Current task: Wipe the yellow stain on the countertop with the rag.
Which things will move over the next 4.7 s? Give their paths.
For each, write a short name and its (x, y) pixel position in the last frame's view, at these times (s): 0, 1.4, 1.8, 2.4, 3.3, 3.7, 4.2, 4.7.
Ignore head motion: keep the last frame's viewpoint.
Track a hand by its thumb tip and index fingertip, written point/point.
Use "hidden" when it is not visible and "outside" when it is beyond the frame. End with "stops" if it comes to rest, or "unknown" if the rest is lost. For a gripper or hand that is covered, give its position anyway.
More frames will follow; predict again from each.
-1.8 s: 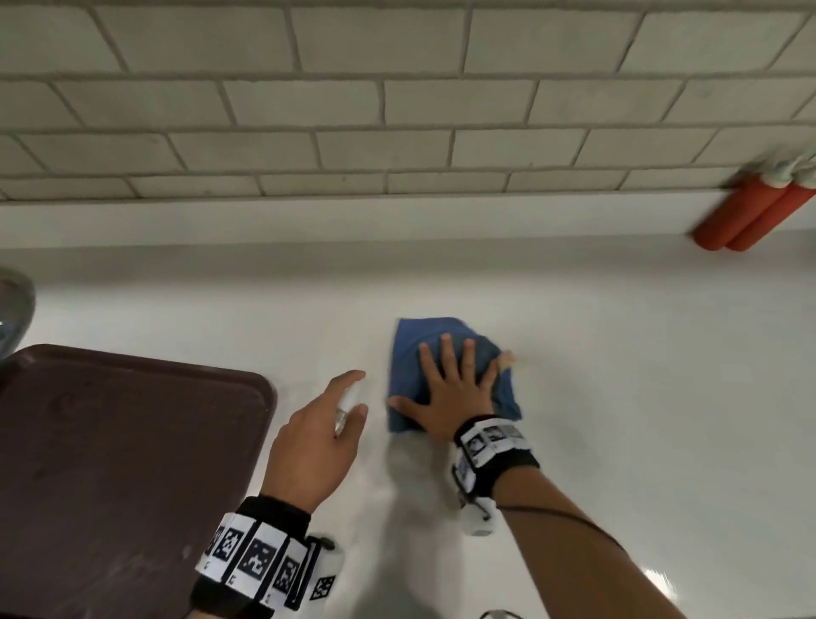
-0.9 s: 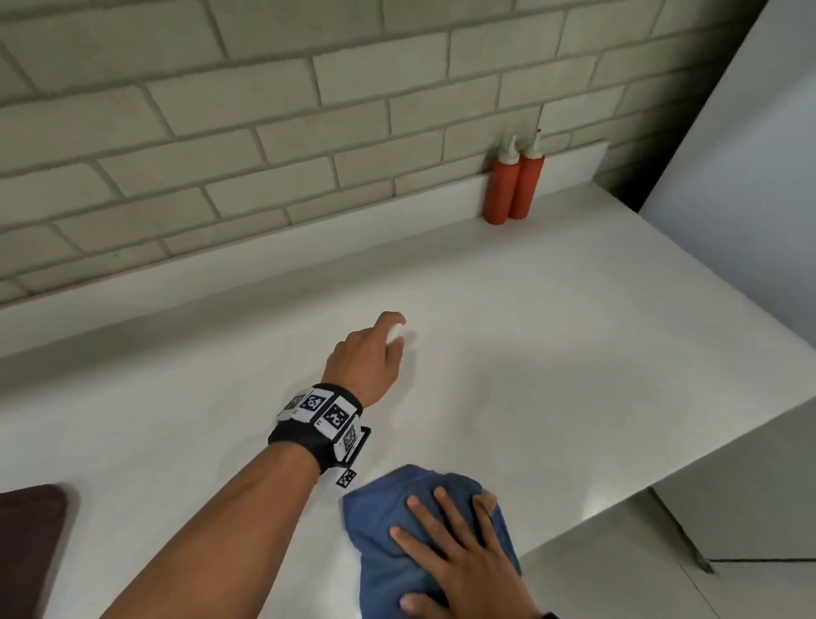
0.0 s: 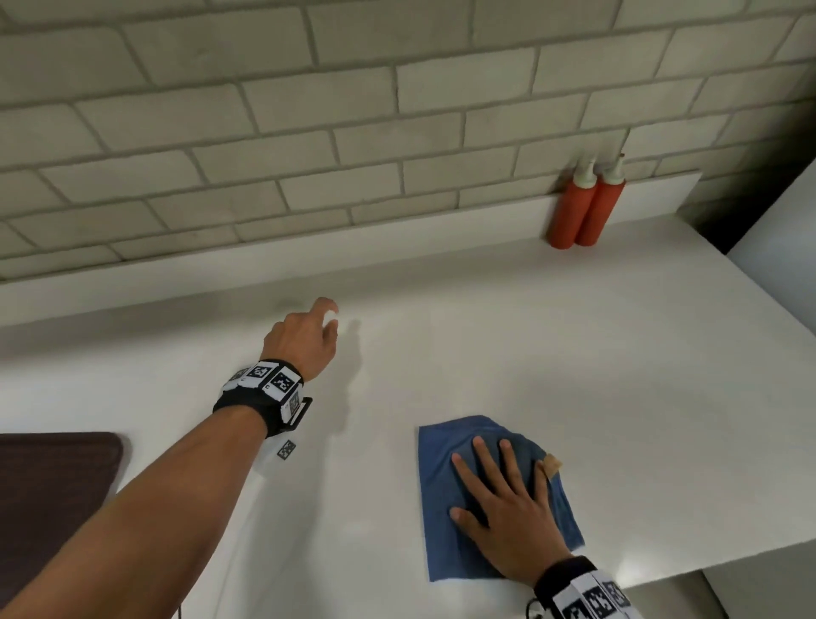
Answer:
blue rag: (491, 498) (363, 391) (426, 462) (490, 479) (396, 386) (349, 461) (320, 392) (332, 408)
small clear spray bottle: (328, 322) (131, 494) (186, 491) (266, 540) (210, 566) (161, 564) (126, 598) (135, 574)
left hand: (333, 321)/(333, 309) (153, 486)/(156, 467) (208, 485)/(209, 467) (294, 533)/(292, 513) (244, 561)/(237, 541) (188, 567)/(187, 537) (166, 611)/(165, 567) (170, 583)/(165, 554)
right hand: (453, 509)/(460, 473) (337, 406)/(353, 368) (404, 483)/(420, 429) (457, 513)/(466, 464) (362, 412)/(381, 364) (307, 515)/(326, 454) (279, 431)/(306, 376) (292, 446)/(318, 382)

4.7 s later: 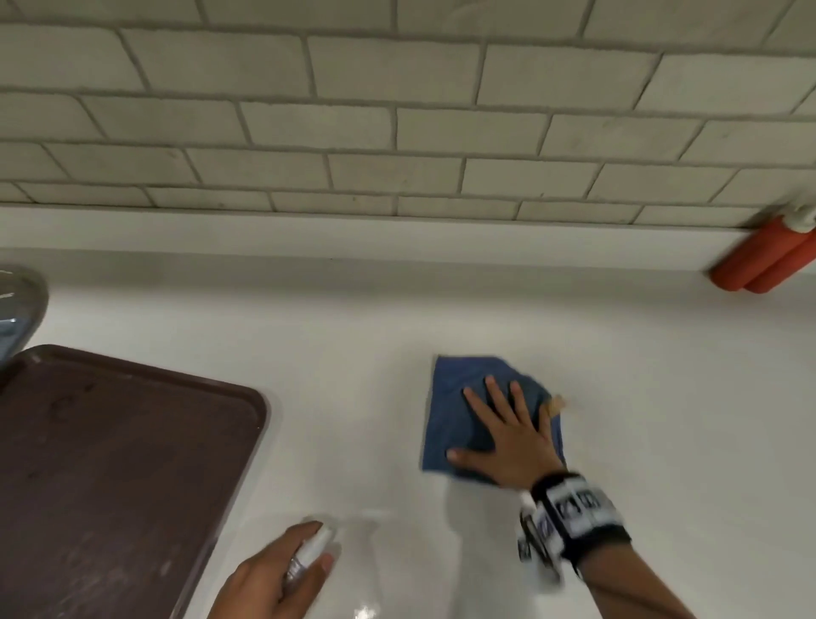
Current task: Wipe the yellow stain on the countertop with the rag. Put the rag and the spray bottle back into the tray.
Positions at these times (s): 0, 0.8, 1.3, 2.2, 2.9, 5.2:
blue rag: (490, 419) (552, 502) (479, 443) (381, 527) (57, 568) (150, 508)
small clear spray bottle: (306, 556) (346, 573) (286, 601) (219, 554) outside hidden
left hand: (336, 573)/(336, 542) (382, 568)/(372, 542) (319, 597)/(316, 568) (260, 542)/(262, 504) outside unknown
right hand: (450, 451)/(468, 385) (521, 555)/(517, 472) (450, 431)/(442, 394) (383, 496)/(370, 492) (18, 505)/(3, 510) unknown

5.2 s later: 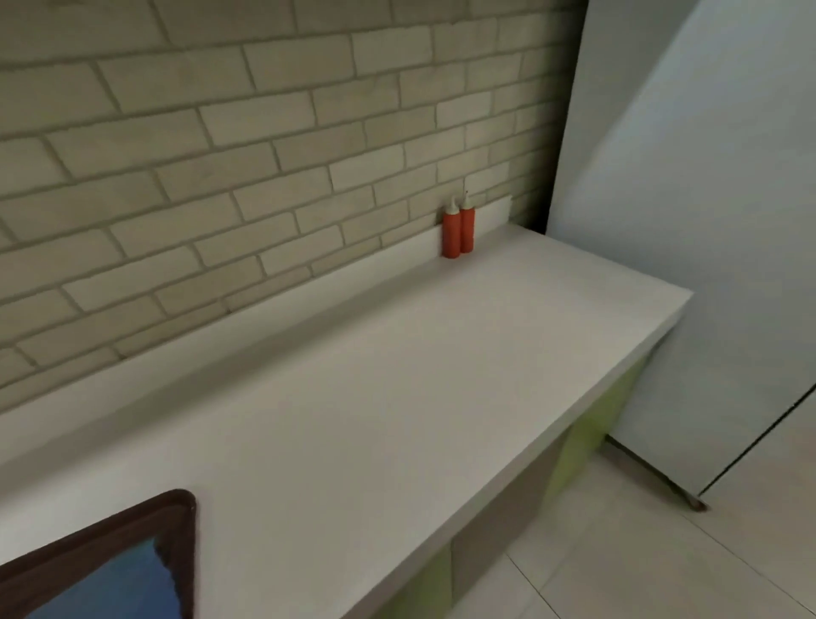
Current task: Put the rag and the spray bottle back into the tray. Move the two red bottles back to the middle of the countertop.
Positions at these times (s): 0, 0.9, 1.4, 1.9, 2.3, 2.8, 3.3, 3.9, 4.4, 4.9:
red squeeze bottle: (451, 232) (451, 232) (451, 232) (451, 232) (451, 232) (451, 237) (457, 221) (451, 327) (379, 394) (335, 350)
red squeeze bottle: (467, 227) (467, 227) (467, 227) (467, 227) (467, 227) (468, 226) (498, 208) (506, 272) (441, 334) (391, 310)

